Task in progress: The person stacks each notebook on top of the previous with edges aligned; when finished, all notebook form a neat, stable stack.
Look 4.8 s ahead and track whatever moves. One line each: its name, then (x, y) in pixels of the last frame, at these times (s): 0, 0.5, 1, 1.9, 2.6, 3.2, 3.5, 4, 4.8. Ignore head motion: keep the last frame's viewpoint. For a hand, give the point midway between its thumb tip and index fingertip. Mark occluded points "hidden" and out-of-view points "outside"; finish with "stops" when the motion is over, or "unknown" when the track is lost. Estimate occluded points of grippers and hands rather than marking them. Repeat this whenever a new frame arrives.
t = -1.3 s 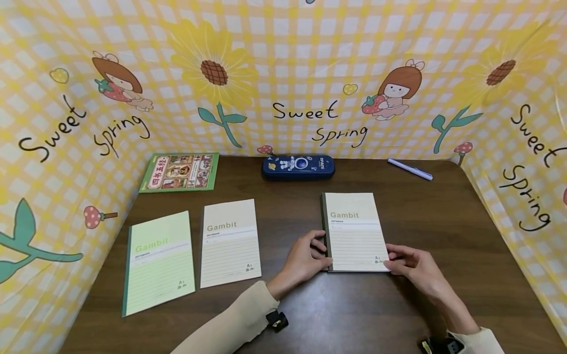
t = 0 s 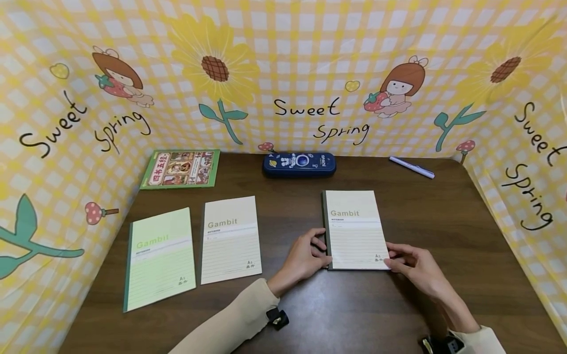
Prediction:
beige Gambit notebook with gray spine: (230, 238) (230, 238) (230, 238) (230, 238) (228, 237) (229, 237) (235, 237) (249, 235) (262, 234)
left hand: (319, 243) (317, 240) (297, 239) (235, 242) (222, 264) (225, 267) (231, 268) (245, 269) (263, 271)
right hand: (373, 252) (378, 240) (355, 233) (273, 262) (241, 276) (243, 278) unknown

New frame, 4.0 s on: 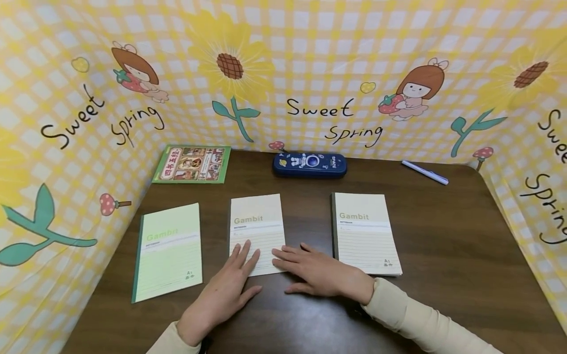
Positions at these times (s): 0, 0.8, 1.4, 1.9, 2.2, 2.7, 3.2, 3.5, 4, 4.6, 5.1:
beige Gambit notebook with gray spine: (257, 233) (270, 233) (270, 233) (270, 233) (271, 233) (270, 233) (273, 236) (273, 240) (271, 243) (281, 238) (300, 235)
left hand: (252, 267) (270, 270) (270, 269) (260, 249) (245, 240) (236, 237) (228, 234) (229, 240) (232, 247) (241, 243) (261, 241)
right hand: (270, 274) (283, 275) (281, 276) (277, 262) (285, 247) (292, 244) (295, 243) (291, 250) (291, 251) (301, 248) (320, 246)

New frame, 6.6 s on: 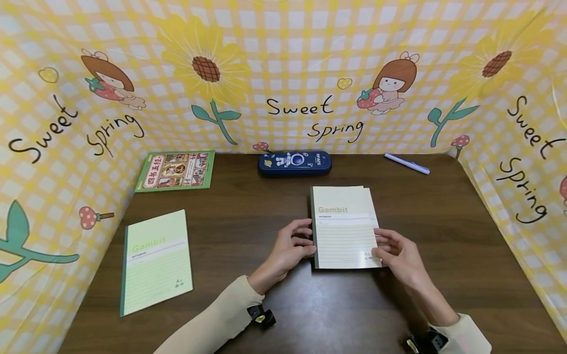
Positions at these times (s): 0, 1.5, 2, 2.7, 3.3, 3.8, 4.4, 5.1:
left hand: (304, 234) (314, 234) (315, 234) (315, 233) (316, 231) (309, 234) (270, 245) (211, 252)
right hand: (362, 239) (370, 237) (369, 238) (368, 238) (367, 238) (363, 227) (318, 239) (260, 264)

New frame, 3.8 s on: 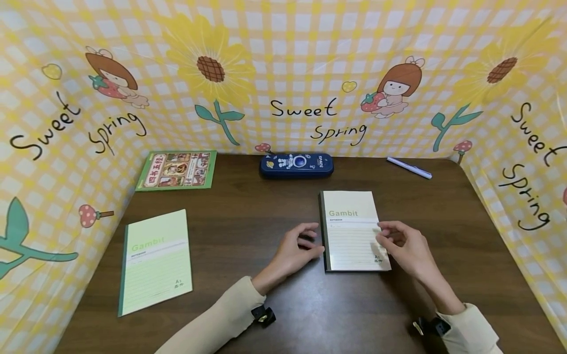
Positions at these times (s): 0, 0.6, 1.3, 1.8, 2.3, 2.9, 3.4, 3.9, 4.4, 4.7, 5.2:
light green Gambit notebook: (156, 261) (156, 261) (156, 261) (156, 261) (154, 256) (155, 256) (171, 252) (198, 243) (226, 234) (239, 232) (246, 230)
left hand: (311, 236) (271, 247) (212, 253) (166, 261) (143, 269) (155, 275) (172, 275) (199, 267) (223, 263) (236, 262) (243, 261)
right hand: (365, 230) (320, 242) (261, 265) (216, 284) (178, 299) unknown

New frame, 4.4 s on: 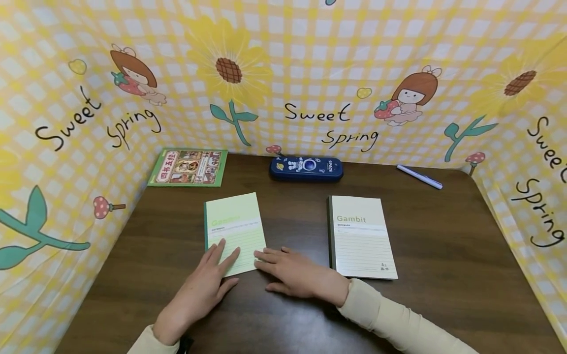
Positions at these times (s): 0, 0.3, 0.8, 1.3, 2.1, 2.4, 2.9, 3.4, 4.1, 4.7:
light green Gambit notebook: (235, 233) (248, 231) (255, 229) (256, 230) (256, 231) (257, 233) (257, 238) (257, 239) (263, 231) (286, 219)
left hand: (231, 262) (243, 261) (250, 260) (241, 244) (217, 233) (213, 235) (218, 243) (217, 243) (222, 234) (244, 222)
right hand: (251, 273) (263, 271) (269, 270) (268, 263) (275, 242) (280, 240) (275, 246) (276, 245) (283, 238) (307, 229)

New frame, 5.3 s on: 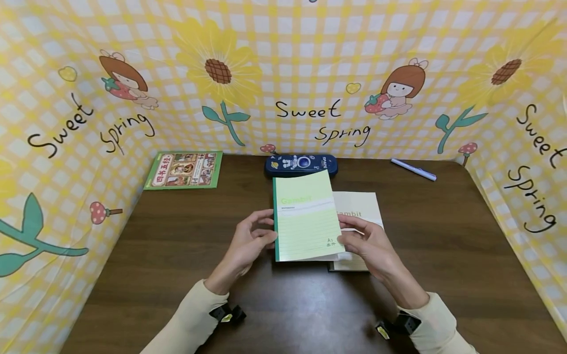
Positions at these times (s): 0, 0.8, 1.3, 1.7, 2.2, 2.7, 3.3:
light green Gambit notebook: (307, 216) (342, 224) (357, 228) stops
left hand: (266, 221) (304, 227) (318, 230) stops
right hand: (327, 227) (360, 235) (373, 238) (377, 238) (377, 241) (375, 245) (374, 245)

